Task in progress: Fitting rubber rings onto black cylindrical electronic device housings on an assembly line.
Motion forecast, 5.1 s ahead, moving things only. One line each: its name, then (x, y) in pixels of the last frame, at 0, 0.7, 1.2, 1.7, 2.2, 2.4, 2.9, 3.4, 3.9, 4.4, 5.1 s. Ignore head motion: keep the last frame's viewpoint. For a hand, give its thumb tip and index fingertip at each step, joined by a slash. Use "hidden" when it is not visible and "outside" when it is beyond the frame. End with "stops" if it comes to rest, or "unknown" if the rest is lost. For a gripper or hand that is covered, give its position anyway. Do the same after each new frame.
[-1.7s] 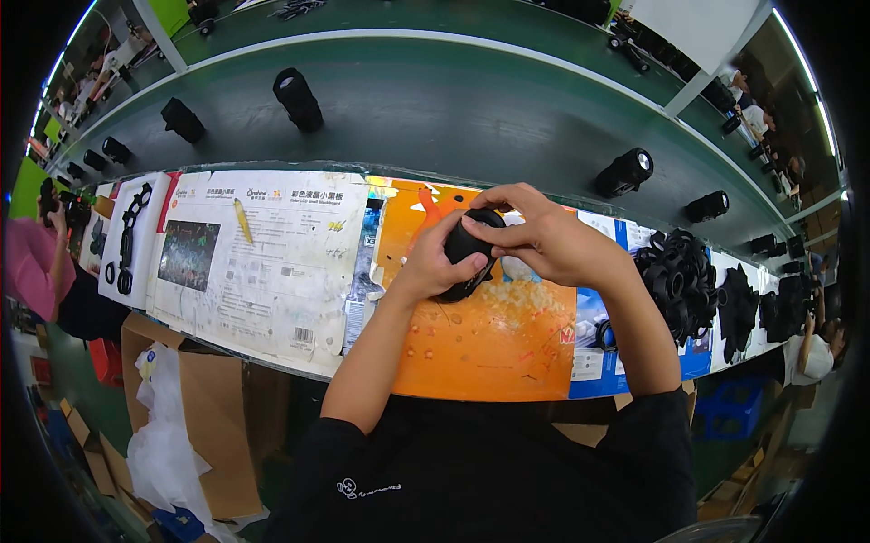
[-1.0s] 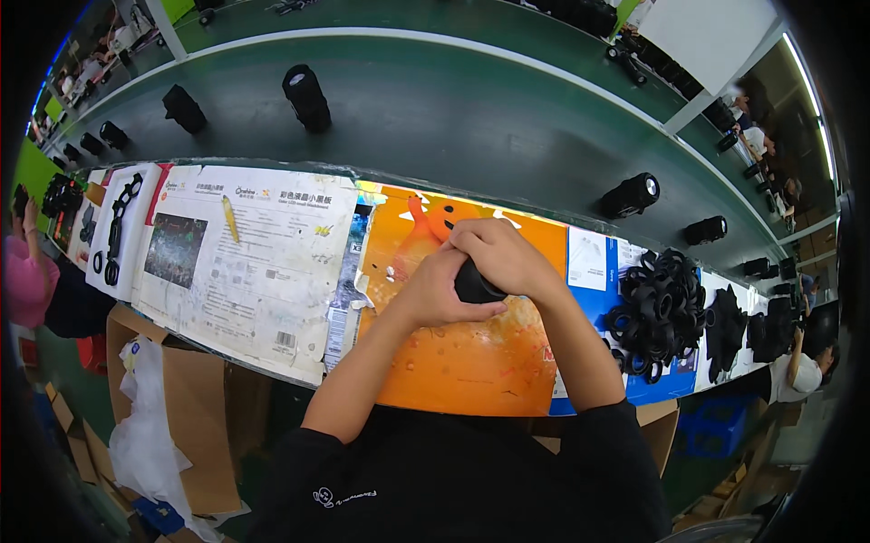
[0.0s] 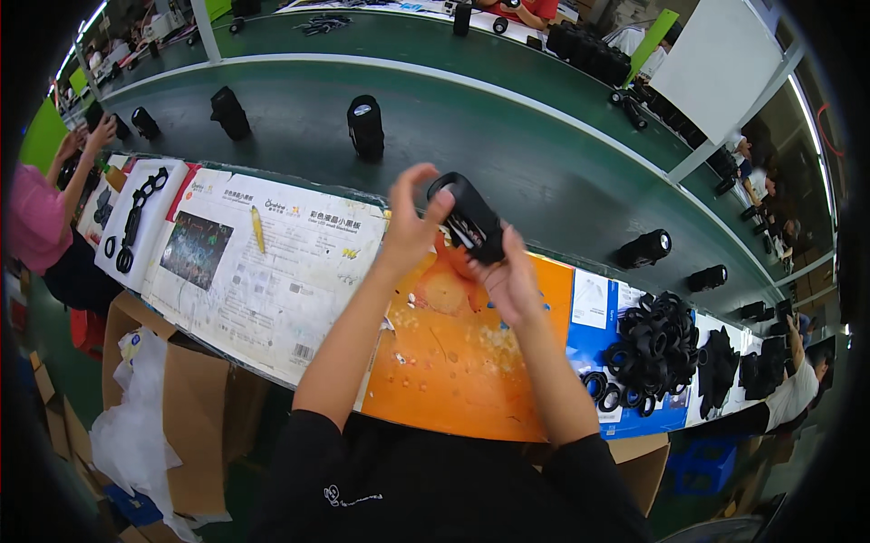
black cylindrical speaker housing: (466, 217) (529, 193) (602, 221) stops
black cylindrical speaker housing: (364, 126) (396, 148) (490, 269) (478, 290) (480, 287) (483, 287) (485, 294) (498, 298) (501, 296) (496, 290) (490, 292)
black rubber ring: hidden hidden (610, 397) (610, 397) (610, 397) (610, 397) (610, 397) (610, 397) (608, 388) (535, 319) (515, 312)
left hand: (452, 197)/(428, 169) (411, 147)/(379, 134) (465, 253)/(463, 224) (454, 283)/(464, 249) (457, 291)/(469, 254) (467, 299)/(474, 257) (475, 307)/(479, 270) (464, 293)/(465, 263) (470, 291)/(467, 261) (460, 271)/(476, 248) (485, 294)/(485, 261)
right hand: (513, 228)/(488, 219) (508, 224)/(521, 185) (467, 311)/(502, 258) (453, 336)/(482, 288) (454, 339)/(475, 291) (454, 339)/(478, 290) (456, 340)/(481, 291) (560, 355)/(563, 342) (596, 385)/(609, 372) (549, 322)/(550, 310) (518, 331)/(520, 318)

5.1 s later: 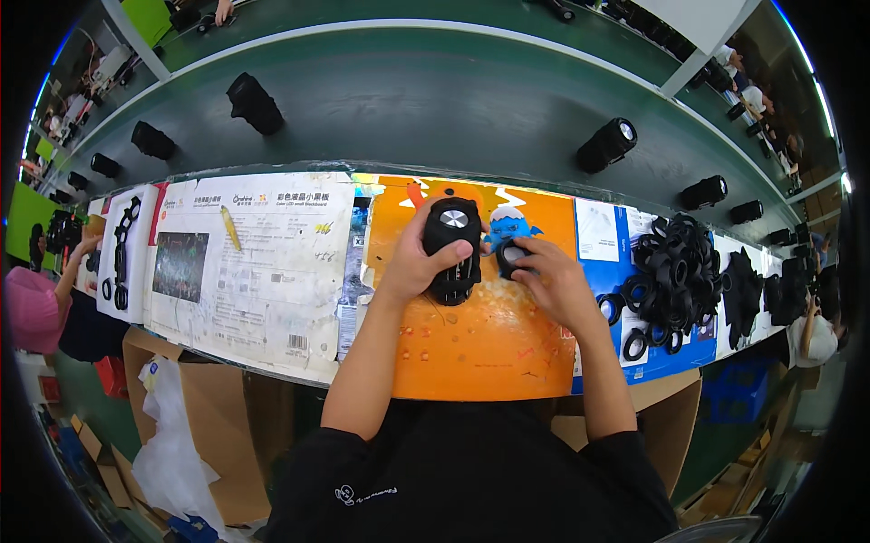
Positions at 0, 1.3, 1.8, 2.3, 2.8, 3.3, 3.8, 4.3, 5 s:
black cylindrical speaker housing: (453, 248) (448, 264) (480, 259) (485, 276) (422, 221) (428, 223) (438, 212) (527, 119) (563, 124)
black cylindrical speaker housing: (256, 103) (256, 103) (256, 103) (256, 103) (256, 103) (256, 103) (256, 103) (347, 90) (457, 214)
black rubber ring: (513, 257) (474, 231) hidden hidden hidden hidden hidden hidden hidden
left hand: (469, 245)/(466, 206) (488, 267)/(476, 206) (518, 284)/(500, 236) (518, 285)/(504, 225) (386, 175)/(405, 162) (416, 193)/(416, 176) (421, 187)/(413, 162) (365, 88)/(321, 68) (432, 188)/(420, 185)
right hand: (520, 277)/(520, 262) (504, 256)/(458, 243) (458, 215)/(468, 228) (474, 203)/(466, 226) (473, 214)/(448, 217) (484, 227)/(459, 231) (490, 209)/(472, 210) (523, 122)/(527, 94) (456, 261)/(485, 202)

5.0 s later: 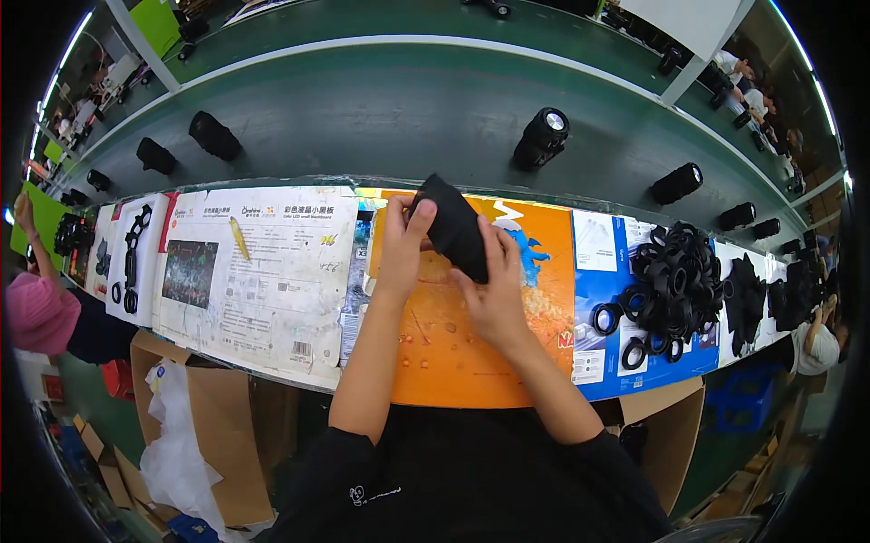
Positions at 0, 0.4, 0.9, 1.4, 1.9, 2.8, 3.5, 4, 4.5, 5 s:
black cylindrical speaker housing: (451, 228) (427, 253) (430, 248) (440, 251) (477, 260) (484, 251) (459, 264) (452, 271) stops
black rubber ring: (605, 319) (605, 319) (605, 319) (605, 319) (605, 319) (571, 280) (509, 233) (468, 225) (468, 231) (465, 248)
left hand: (432, 203)/(422, 199) (426, 242)/(443, 208) (424, 252)/(444, 215) (456, 265)/(461, 227) (438, 256)/(450, 226) (452, 246)/(462, 214) (477, 261)/(478, 227) (482, 273)/(482, 225) (486, 277)/(485, 228) (491, 277)/(485, 238)
right hand: (455, 272)/(483, 216) (457, 281)/(459, 247) (433, 303)/(464, 247) (438, 306)/(464, 251) (433, 303)/(463, 250) (578, 287)/(587, 278) (522, 250)/(520, 243) (490, 235)/(483, 229) (498, 254)/(457, 237) (484, 243)/(456, 226)

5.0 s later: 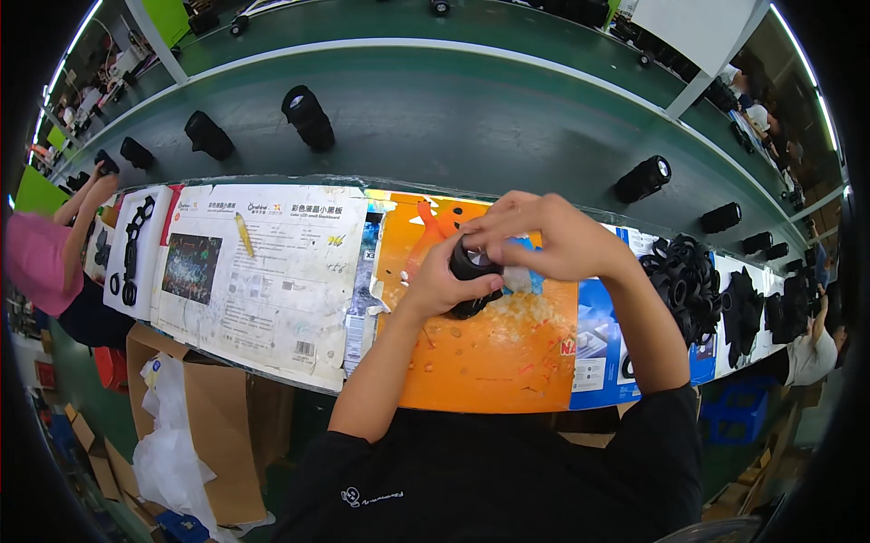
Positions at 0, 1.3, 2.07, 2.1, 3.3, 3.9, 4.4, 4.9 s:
black cylindrical speaker housing: (474, 276) (448, 322) (529, 136) (530, 137) (633, 186) stops
black cylindrical speaker housing: (309, 118) (309, 118) (351, 110) (356, 108) (471, 251) (483, 255) (481, 263) (493, 276)
left hand: (499, 282)/(493, 244) (368, 232)/(444, 227) (376, 121)/(334, 98) (376, 118)/(335, 93) (439, 231)/(441, 196) (470, 262)/(472, 223) (469, 276)/(479, 235) (472, 276)/(481, 235)
right hand: (494, 249)/(467, 231) (485, 263)/(458, 265) (525, 147)/(545, 117) (526, 147)/(545, 115) (450, 301)/(477, 245) (455, 306)/(482, 249) (454, 312)/(483, 251) (456, 311)/(487, 254)

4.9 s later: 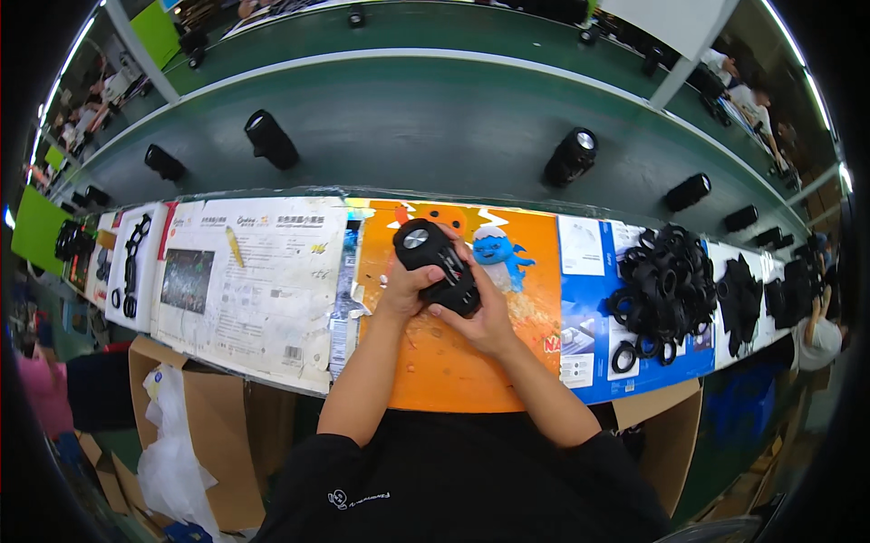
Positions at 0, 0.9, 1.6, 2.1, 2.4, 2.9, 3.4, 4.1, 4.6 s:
black cylindrical speaker housing: (438, 267) (439, 261) (426, 264) (423, 267) (422, 268) (439, 274) (439, 278) (441, 278) (460, 282)
black rubber ring: hidden (631, 255) (504, 250) (498, 248) (498, 249) (487, 231) (469, 245) (475, 245) (489, 270)
left hand: (441, 274)/(451, 234) (426, 222)/(455, 218) (433, 235)/(451, 227) (442, 250)/(450, 230) (435, 237)/(450, 233) (461, 270)/(465, 251) (487, 291)/(481, 249) (492, 278)/(487, 239) (504, 304)/(495, 257)
right hand: (433, 311)/(461, 253) (631, 256)/(628, 243) (513, 269)/(516, 258) (501, 266)/(506, 255) (503, 261)/(506, 252) (507, 229)/(496, 229) (486, 258)/(482, 249) (492, 273)/(463, 248) (470, 212)/(461, 227)

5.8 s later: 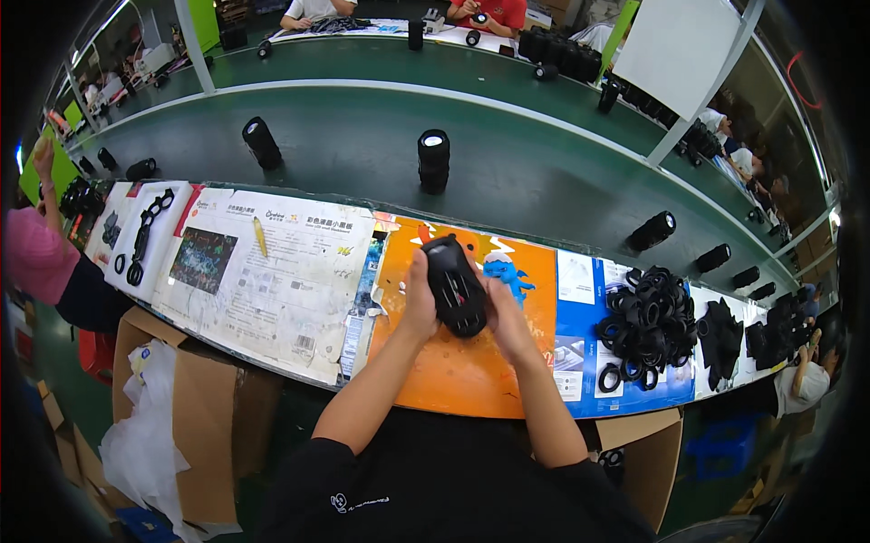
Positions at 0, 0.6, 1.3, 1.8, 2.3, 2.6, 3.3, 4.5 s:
black cylindrical speaker housing: (455, 285) (519, 173) (528, 252) (521, 297) (509, 194) (439, 141) (473, 135) (473, 135)
black cylindrical speaker housing: (434, 160) (434, 160) (434, 160) (434, 160) (434, 160) (490, 172) (469, 264) (438, 269)
left hand: (407, 248)/(463, 251) (445, 162)/(420, 141) (495, 270)/(500, 274) (498, 361)/(494, 311) (439, 247)/(437, 216) (422, 165)/(421, 128) (448, 224)/(489, 242) (450, 263)/(456, 235)
right hand: (491, 277)/(465, 273) (524, 184)/(537, 168) (515, 271)/(516, 234) (503, 333)/(493, 287) (504, 243)/(506, 206) (482, 176)/(509, 152) (498, 251)/(515, 224) (443, 319)/(454, 275)

